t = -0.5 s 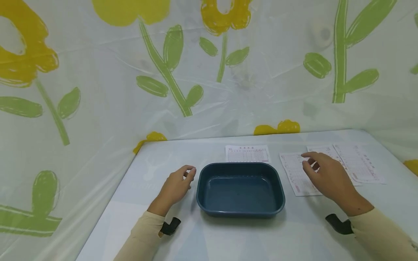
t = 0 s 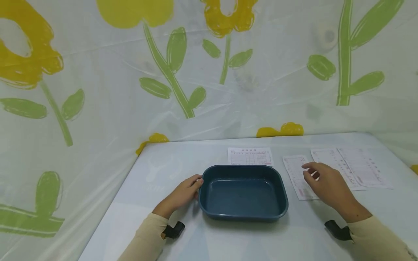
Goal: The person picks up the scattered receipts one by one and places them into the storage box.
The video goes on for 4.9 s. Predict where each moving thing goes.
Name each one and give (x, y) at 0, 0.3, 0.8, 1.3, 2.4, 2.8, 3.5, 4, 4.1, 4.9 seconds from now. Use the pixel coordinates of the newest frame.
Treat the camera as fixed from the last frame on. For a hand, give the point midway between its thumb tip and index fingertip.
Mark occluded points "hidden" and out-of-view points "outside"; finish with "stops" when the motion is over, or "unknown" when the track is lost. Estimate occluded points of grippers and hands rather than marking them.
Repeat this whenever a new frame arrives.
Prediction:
right hand: (304, 171) (303, 175) (303, 180) (308, 180) (304, 184) (304, 183) (305, 182) (308, 182) (309, 181) (311, 172)

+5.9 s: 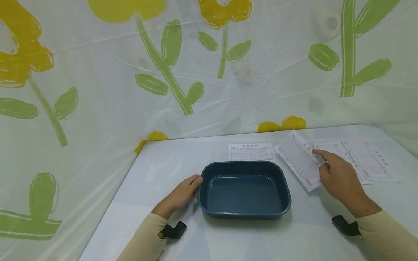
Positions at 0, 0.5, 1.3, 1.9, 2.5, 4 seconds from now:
white paper receipt with red print: (302, 161) (300, 155) (293, 155) (286, 159) (276, 171) (250, 184)
right hand: (319, 159) (321, 154) (314, 154) (308, 158) (299, 165) (265, 174)

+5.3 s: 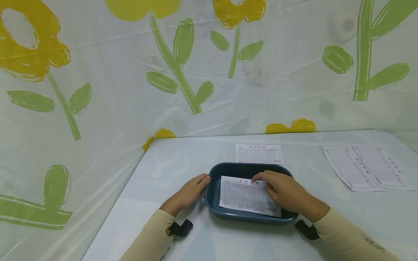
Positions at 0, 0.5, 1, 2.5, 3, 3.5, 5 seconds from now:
right hand: (259, 185) (257, 191) (257, 196) (260, 196) (260, 195) (258, 195) (273, 164)

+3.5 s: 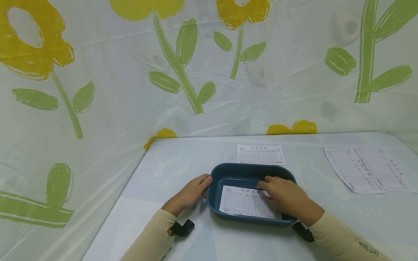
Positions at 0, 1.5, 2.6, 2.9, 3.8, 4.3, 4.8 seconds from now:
right hand: (260, 196) (275, 165) (276, 155) stops

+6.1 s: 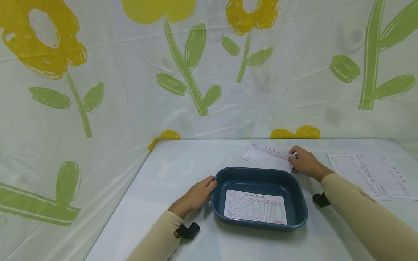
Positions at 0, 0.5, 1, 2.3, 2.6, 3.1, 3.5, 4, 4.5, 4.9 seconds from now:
white paper receipt with red print: (269, 158) (272, 157) (275, 157) (280, 154) (275, 158) (265, 170) (259, 176) (256, 186) (255, 193) (254, 195)
right hand: (288, 158) (293, 156) (297, 154) (306, 155) (301, 158) (292, 167) (285, 173) (279, 179) (277, 183) (275, 185)

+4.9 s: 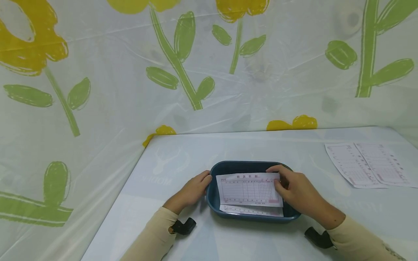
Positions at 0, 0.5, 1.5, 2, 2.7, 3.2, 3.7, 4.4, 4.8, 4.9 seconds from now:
right hand: (270, 178) (268, 182) (264, 186) (265, 189) (265, 188) (264, 187) (265, 180) (284, 162) (295, 157) (296, 157)

